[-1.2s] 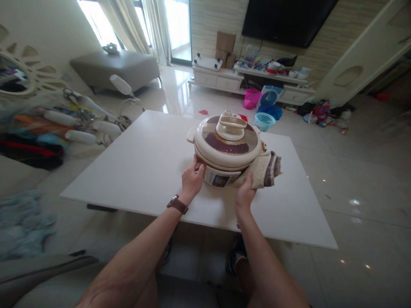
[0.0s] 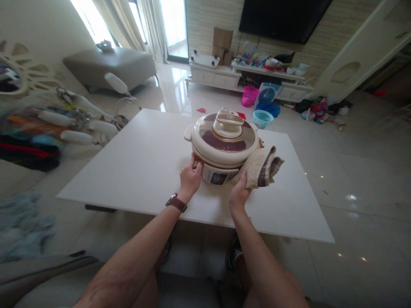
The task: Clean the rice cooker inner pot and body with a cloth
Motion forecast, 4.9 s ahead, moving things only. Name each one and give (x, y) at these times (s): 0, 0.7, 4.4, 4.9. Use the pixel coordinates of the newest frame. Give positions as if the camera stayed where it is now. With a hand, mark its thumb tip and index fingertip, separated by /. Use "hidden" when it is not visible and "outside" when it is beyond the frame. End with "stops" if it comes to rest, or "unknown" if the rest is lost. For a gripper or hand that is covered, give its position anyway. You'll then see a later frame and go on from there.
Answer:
beige cloth with brown pattern: hidden (262, 168) (250, 173) (261, 165)

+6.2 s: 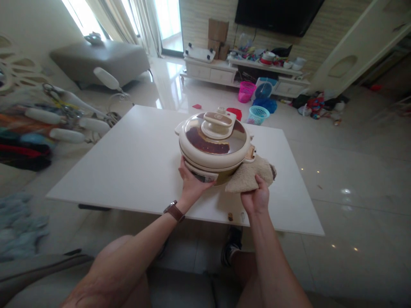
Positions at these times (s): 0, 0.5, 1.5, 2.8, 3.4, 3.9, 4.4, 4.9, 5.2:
cream and gold rice cooker: (215, 147) (215, 148) (211, 139) (217, 135) (215, 135) (212, 136) (222, 138) (216, 138) (216, 141)
beige cloth with brown pattern: (250, 175) (258, 173) (238, 173) (225, 175) (218, 175) (209, 176) (233, 179) (208, 181) (205, 184)
left hand: (215, 182)/(182, 155) (216, 181)/(182, 161) (195, 166)/(174, 137) (193, 155)/(185, 139) (187, 160)/(185, 144) (184, 156)/(181, 141) (196, 169)/(195, 150) (182, 163)/(184, 157) (185, 178)/(198, 189)
right hand: (255, 175)/(254, 167) (262, 170)/(262, 163) (243, 170)/(243, 164) (231, 172)/(233, 166) (225, 172)/(225, 167) (216, 175)/(215, 169) (241, 176)/(240, 169) (214, 180)/(215, 173) (212, 184)/(213, 176)

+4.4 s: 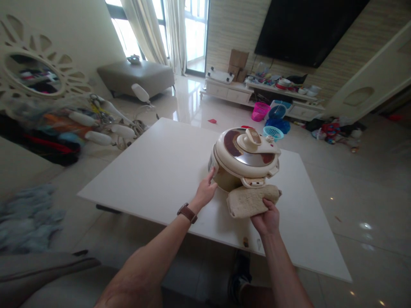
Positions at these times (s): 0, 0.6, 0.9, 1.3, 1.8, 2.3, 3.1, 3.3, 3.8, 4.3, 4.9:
beige cloth with brown pattern: (252, 201) (229, 200) (226, 204) (215, 201) (187, 149) (197, 150) (204, 166) (205, 169) (212, 188) (225, 177) (242, 162)
left hand: (216, 185)/(215, 166) (203, 178)/(204, 172) (206, 194)/(217, 207) (196, 189)/(208, 187) (195, 163)/(196, 156) (205, 160)/(203, 154) unknown
right hand: (261, 199)/(260, 192) (235, 201)/(236, 193) (233, 204)/(233, 196) (226, 206)/(227, 197) (204, 214)/(202, 213) (206, 227)/(201, 224) (249, 190)/(246, 193) (247, 191)/(244, 192) (251, 189)/(250, 189) stops

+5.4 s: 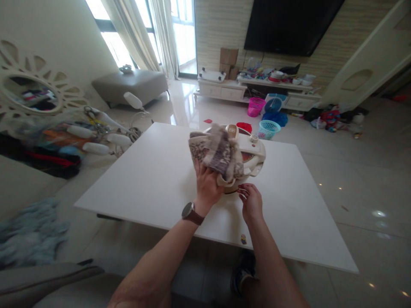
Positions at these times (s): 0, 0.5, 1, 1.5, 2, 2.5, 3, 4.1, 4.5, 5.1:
beige cloth with brown pattern: (215, 153) (216, 167) (233, 175) (213, 171) (194, 168) (200, 183) (197, 181) (210, 192) (218, 193) (197, 183)
left hand: (226, 175)/(225, 167) (221, 189)/(222, 179) (227, 198)/(231, 191) unknown
right hand: (244, 186)/(244, 186) (247, 187)/(247, 187) (255, 188)/(256, 188) (253, 187)/(254, 186) (250, 187)/(250, 186) (250, 186)/(251, 186) (253, 187)/(254, 186) (256, 187)/(258, 187) stops

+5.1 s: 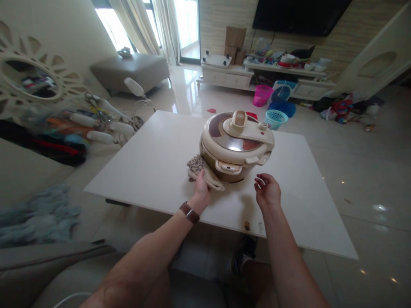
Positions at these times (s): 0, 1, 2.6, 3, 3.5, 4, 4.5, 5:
beige cloth with brown pattern: (202, 172) (215, 141) (197, 162) (230, 140) (192, 153) (198, 149) (199, 151) (199, 163)
left hand: (203, 168)/(206, 166) (222, 159)/(218, 155) (200, 158)/(199, 153) (236, 164)/(233, 154) (196, 155)/(197, 151) (210, 161)/(208, 156) (209, 162)/(208, 157) (207, 167)/(204, 162)

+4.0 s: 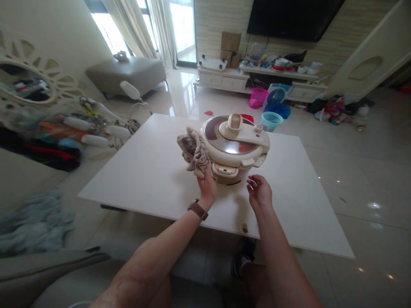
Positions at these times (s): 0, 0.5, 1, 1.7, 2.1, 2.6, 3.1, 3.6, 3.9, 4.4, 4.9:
beige cloth with brown pattern: (195, 152) (196, 154) (196, 166) (200, 174) (210, 181) (201, 173) (193, 165) (187, 141) (229, 164) (275, 179) (244, 150)
left hand: (207, 164)/(205, 159) (206, 164)/(205, 160) (203, 170)/(201, 165) (209, 177)/(206, 172) (221, 185)/(218, 179) unknown
right hand: (254, 177)/(255, 177) (253, 178)/(254, 178) (253, 178)/(254, 178) (254, 177)/(254, 177) (254, 178)/(255, 178) (257, 178)/(258, 179) (258, 179)/(260, 179) (259, 176)/(257, 180) (258, 190)/(238, 183) (305, 180)/(291, 171) (236, 172)/(240, 159)

